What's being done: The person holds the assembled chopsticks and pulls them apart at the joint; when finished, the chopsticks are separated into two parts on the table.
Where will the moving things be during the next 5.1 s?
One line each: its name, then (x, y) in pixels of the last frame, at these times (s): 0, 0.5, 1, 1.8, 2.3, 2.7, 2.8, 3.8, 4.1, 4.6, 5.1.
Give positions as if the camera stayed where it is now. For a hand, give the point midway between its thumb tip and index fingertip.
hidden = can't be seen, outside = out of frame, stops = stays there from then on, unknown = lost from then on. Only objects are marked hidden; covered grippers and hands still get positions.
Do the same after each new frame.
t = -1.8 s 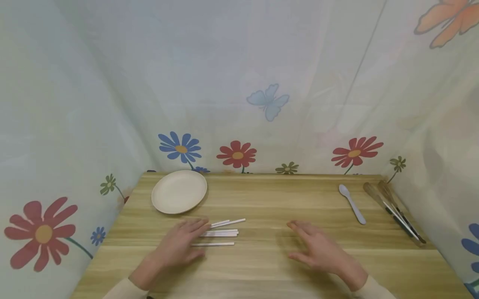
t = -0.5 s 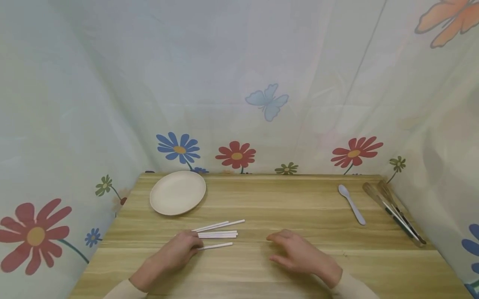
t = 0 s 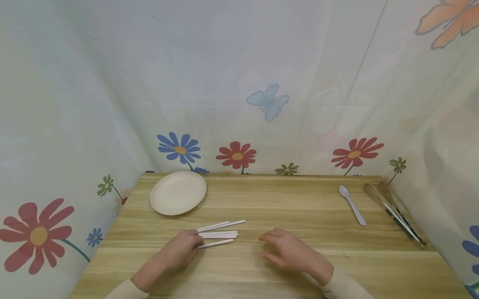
white chopstick tip section: (198, 247) (207, 243) (216, 241) (230, 238) (234, 237) hidden hidden (231, 233) (231, 236) (233, 241) (234, 245)
white chopstick handle section: (220, 243) (229, 240) (238, 239) (250, 240) (255, 240) hidden hidden (290, 245) (290, 251) (290, 260) (290, 269)
left hand: (199, 245) (206, 240) (215, 239) (231, 236) (237, 236) unknown
right hand: (255, 244) (249, 242) (245, 241) (245, 239) (247, 238) unknown

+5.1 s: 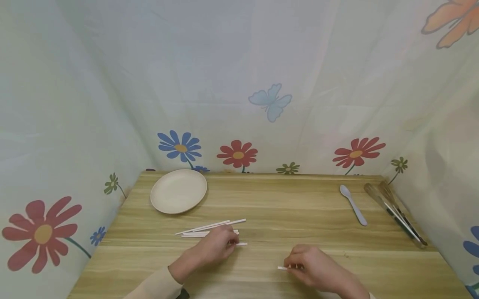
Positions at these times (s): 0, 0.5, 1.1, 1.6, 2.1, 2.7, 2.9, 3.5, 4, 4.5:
white chopstick handle section: (290, 268) (290, 277) (289, 283) (288, 287) (287, 289) (286, 291) stops
left hand: (232, 242) (233, 243) (234, 245) (231, 248) (231, 249) (229, 248) (229, 247) (220, 243) (209, 239) (204, 236)
right hand: (280, 267) (281, 275) (280, 281) (280, 285) (280, 287) (281, 289) (282, 289) (282, 290) stops

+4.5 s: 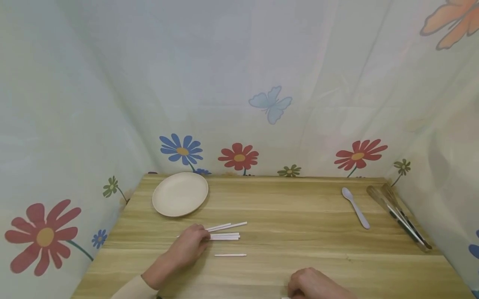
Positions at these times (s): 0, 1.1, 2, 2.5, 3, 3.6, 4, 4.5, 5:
white chopstick tip section: hidden (204, 241) (205, 238) (204, 237) (207, 235) (215, 230) (223, 232) (230, 231) (237, 233)
white chopstick handle section: (225, 238) (225, 240) (223, 234) (221, 232) (225, 231) (236, 226) (244, 233) (252, 232) (258, 236)
left hand: (206, 239) (203, 240) (202, 237) (201, 236) (205, 234) (214, 228) (221, 229) (227, 230) (234, 231)
right hand: (285, 296) (286, 296) (284, 296) (285, 296) (284, 297) (278, 275) (274, 258) (265, 240) (259, 234)

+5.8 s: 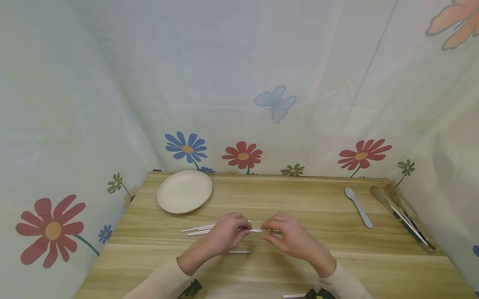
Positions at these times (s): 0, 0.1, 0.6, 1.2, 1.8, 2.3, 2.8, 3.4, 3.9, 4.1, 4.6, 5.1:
white chopstick tip section: (245, 230) (245, 230) (250, 230) (232, 223) (231, 229) (232, 231) (232, 233) (235, 240) (237, 245) (236, 247) stops
white chopstick handle section: (267, 232) (267, 232) (270, 233) (291, 226) (292, 237) (293, 246) (293, 256) (294, 267) (291, 274) (291, 276) (291, 281) (291, 286)
left hand: (247, 229) (248, 229) (251, 230) (231, 221) (231, 228) (232, 229) (232, 232) (233, 238) (233, 244) (233, 244) (234, 246) (235, 247)
right hand: (256, 231) (257, 231) (259, 229) (283, 222) (280, 234) (281, 243) (282, 254) (283, 264) (280, 272) (280, 274) (280, 278) (280, 282)

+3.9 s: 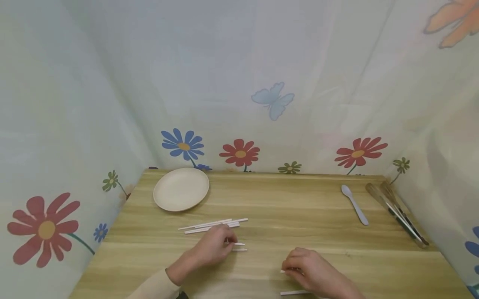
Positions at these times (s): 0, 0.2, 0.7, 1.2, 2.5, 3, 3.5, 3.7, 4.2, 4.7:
white chopstick handle section: (289, 272) (288, 273) (288, 278) (289, 283) (289, 286) (288, 286) stops
right hand: (278, 269) (277, 271) (277, 275) (278, 280) (279, 283) (279, 283) stops

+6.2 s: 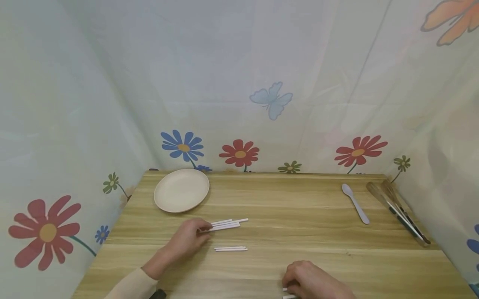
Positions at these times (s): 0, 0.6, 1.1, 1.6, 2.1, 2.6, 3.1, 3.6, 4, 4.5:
white two-piece chopstick: (213, 228) (213, 228) (213, 230) (212, 230) (211, 228) (217, 229) (223, 232) (233, 236) (239, 238) (246, 236)
left hand: (207, 230) (202, 230) (202, 232) (200, 231) (200, 230) (205, 230) (212, 233) (220, 235) (226, 237) (235, 236)
right hand: (279, 287) (279, 287) (278, 287) (278, 287) (279, 288) (279, 281) (275, 261) (273, 246) (271, 241) (265, 238)

